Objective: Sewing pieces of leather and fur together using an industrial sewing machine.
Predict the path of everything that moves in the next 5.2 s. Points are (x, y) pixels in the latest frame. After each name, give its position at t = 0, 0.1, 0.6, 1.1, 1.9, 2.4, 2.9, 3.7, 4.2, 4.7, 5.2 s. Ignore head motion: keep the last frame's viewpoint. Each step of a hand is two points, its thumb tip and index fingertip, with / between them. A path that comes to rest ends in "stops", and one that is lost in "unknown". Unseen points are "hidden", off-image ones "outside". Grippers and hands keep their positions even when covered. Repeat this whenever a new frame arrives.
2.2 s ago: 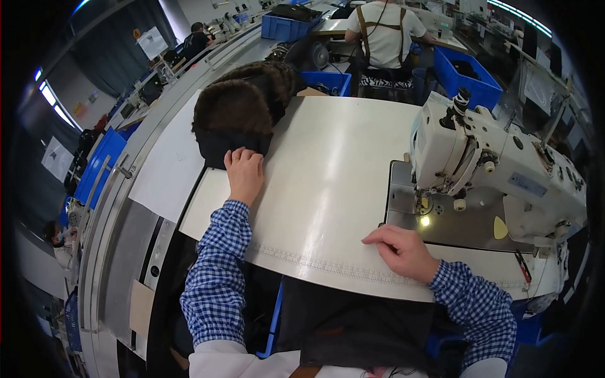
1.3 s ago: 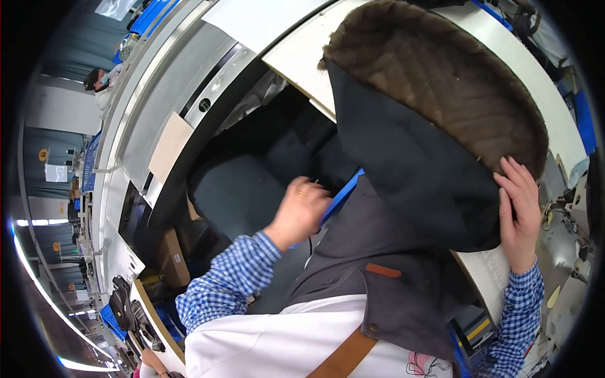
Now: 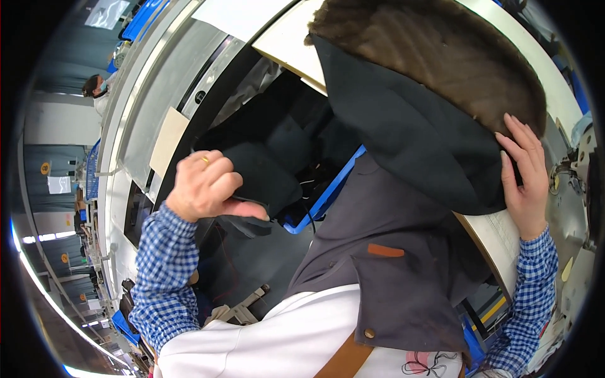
brown fur-lined dark hat piece: (430, 99) (439, 96) (397, 52) (362, 24) (372, 22) (368, 27) (486, 29) (531, 100) (542, 172) (552, 164) (551, 165)
dark teal panel with eyelets: (253, 184) (264, 177) (465, 127) (430, 126) (430, 125) (428, 125) (432, 108) (457, 168) (489, 177) (495, 182) (494, 179)
stack of dark teal panels: hidden hidden hidden (241, 194) (249, 183) (249, 175) (376, 216) stops
left hand: (263, 208)/(229, 188) (280, 199)/(236, 173) unknown
right hand: (508, 155)/(502, 136) (501, 166)/(500, 144) (478, 204)/(478, 181) (495, 195)/(492, 170) (490, 194)/(487, 170) (487, 195)/(485, 170) (467, 198)/(476, 184) (467, 252)/(470, 250) (547, 213)/(538, 202) (523, 184)/(519, 173) (515, 190)/(512, 173)

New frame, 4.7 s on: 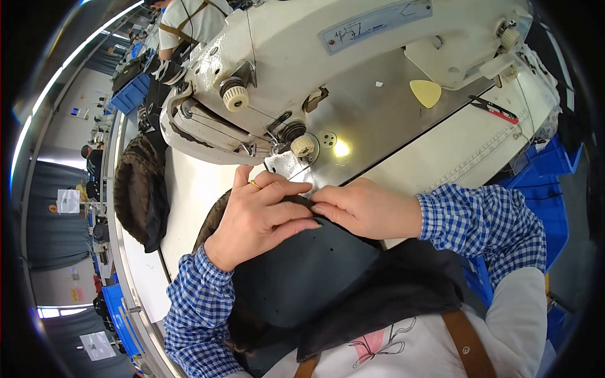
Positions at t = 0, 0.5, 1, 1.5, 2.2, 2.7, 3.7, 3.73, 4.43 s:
brown fur-lined dark hat piece: (284, 206) (288, 203) (213, 213) (215, 213) (221, 208) (230, 215) (223, 227) stops
dark teal panel with eyelets: (298, 269) (298, 265) (291, 263) (297, 265) (311, 256) (284, 250) (278, 258) stops
small white chalk piece: (379, 84) (379, 84) (377, 84) (365, 130) hidden hidden (360, 199) (361, 202) (361, 208)
left hand: (309, 227)/(305, 214) (308, 223)/(300, 211) (292, 208)/(280, 202) (299, 204)/(289, 198) (307, 196)/(302, 187) (349, 258)/(342, 226) (352, 257)/(343, 225) unknown
right hand: (319, 217)/(315, 207) (327, 223)/(315, 211) (393, 84)/(378, 71) (384, 131)/(369, 121) (371, 207)/(345, 206) (361, 210)/(344, 208) (372, 207)/(355, 208) (373, 208)/(357, 210) (375, 209)/(353, 220)

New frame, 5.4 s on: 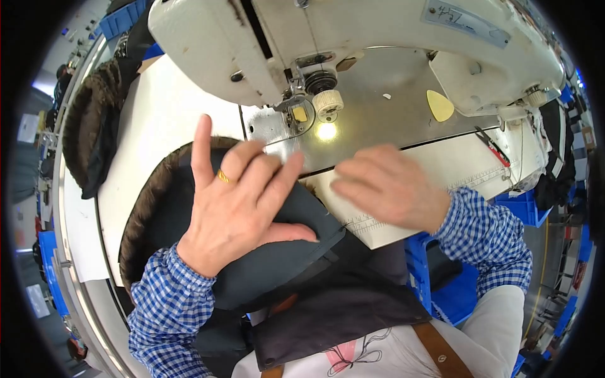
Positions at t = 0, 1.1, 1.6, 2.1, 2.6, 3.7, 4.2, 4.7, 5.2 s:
brown fur-lined dark hat piece: (161, 184) (266, 211) (190, 309) (183, 311) (177, 309) (179, 310) (178, 308) (180, 309) (171, 286)
dark teal panel with eyelets: (260, 255) (236, 268) (251, 277) (247, 272) (239, 275) (244, 277) (240, 277) (245, 270) (250, 221)
left hand: (301, 230)/(288, 171) (262, 248)/(269, 231) (284, 250)/(287, 234) (272, 237)/(271, 224) (265, 233)/(266, 227) (271, 245)/(284, 238) (275, 235)/(279, 230) (283, 225)/(299, 210) (263, 146)/(269, 132)
right hand: (355, 188)/(345, 177) (304, 222)/(296, 227) (298, 240)/(294, 241) (310, 226)/(295, 231) (312, 249)/(293, 239) (310, 249)/(293, 239) (316, 257)/(303, 247) (323, 245)/(320, 235) (295, 172)/(294, 168)

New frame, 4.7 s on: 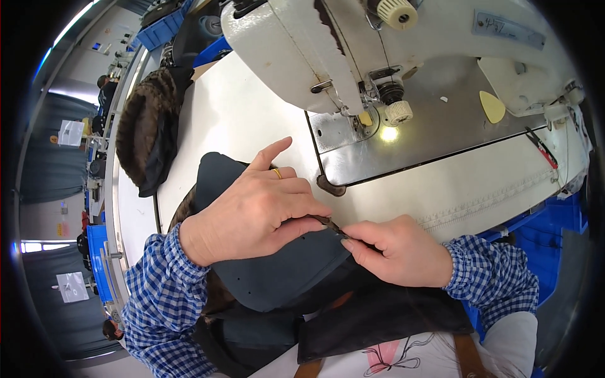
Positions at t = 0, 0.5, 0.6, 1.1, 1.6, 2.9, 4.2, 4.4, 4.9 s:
brown fur-lined dark hat piece: (216, 293) (212, 274) (178, 162) (187, 159) (202, 151) (197, 125) (198, 182) (199, 181) (201, 177)
dark teal panel with eyelets: (274, 266) (284, 224) (284, 214) (300, 208) (314, 198) (300, 176) (320, 219) (316, 224) (313, 227)
left hand: (311, 230)/(325, 218) (295, 157)/(299, 144) (304, 156)/(307, 143) (311, 146)/(309, 135) (321, 139)/(325, 113) (270, 113)/(271, 79) (317, 179)/(337, 149) (306, 193)/(331, 158) (304, 203)/(329, 165)
right hand: (346, 251)/(346, 240) (326, 180)/(328, 175) (332, 179)/(332, 174) (346, 175)/(353, 181) (365, 160)/(370, 164) (358, 184)/(374, 207) (365, 207)/(359, 190) (364, 214)/(359, 190) (361, 220)/(359, 196)

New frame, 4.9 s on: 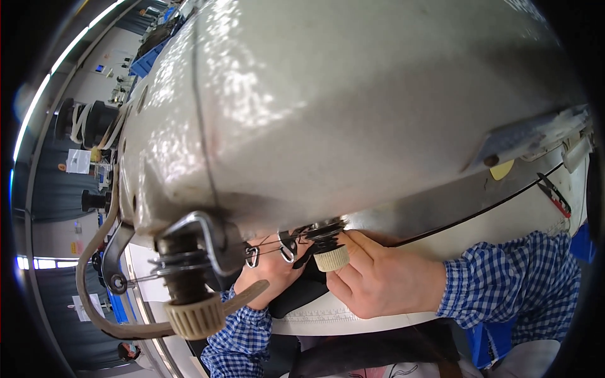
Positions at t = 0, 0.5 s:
dark teal panel with eyelets: (301, 288) (236, 268)
left hand: (295, 257)/(317, 222) (322, 244)/(332, 214)
right hand: (347, 284)/(345, 261) (364, 267)/(354, 250)

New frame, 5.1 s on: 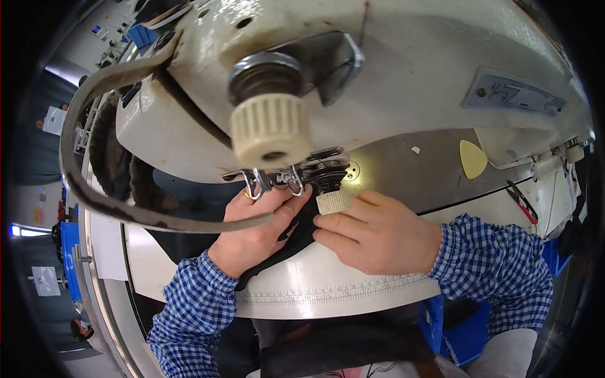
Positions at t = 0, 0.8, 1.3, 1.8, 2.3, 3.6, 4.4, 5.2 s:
brown fur-lined dark hat piece: (147, 189) (155, 189) (164, 193) hidden hidden (162, 174) (174, 195) (150, 159)
dark teal panel with eyelets: (203, 213) (204, 217) (202, 216) (270, 242) (283, 240) (226, 213) (224, 210) (230, 210)
left hand: (289, 219)/(307, 190) (296, 197)/(288, 183) (287, 187)/(285, 185) (287, 188)/(285, 176) (282, 200)/(287, 186) (310, 215)/(322, 182) (279, 225)/(309, 191) (301, 258)/(317, 233)
right hand: (342, 243)/(333, 231) (327, 266)/(321, 246) (324, 227)/(321, 212) (339, 222)/(339, 208) (348, 229)/(343, 209) (343, 250)/(332, 232) (321, 282)/(319, 278) (346, 291)/(334, 270)

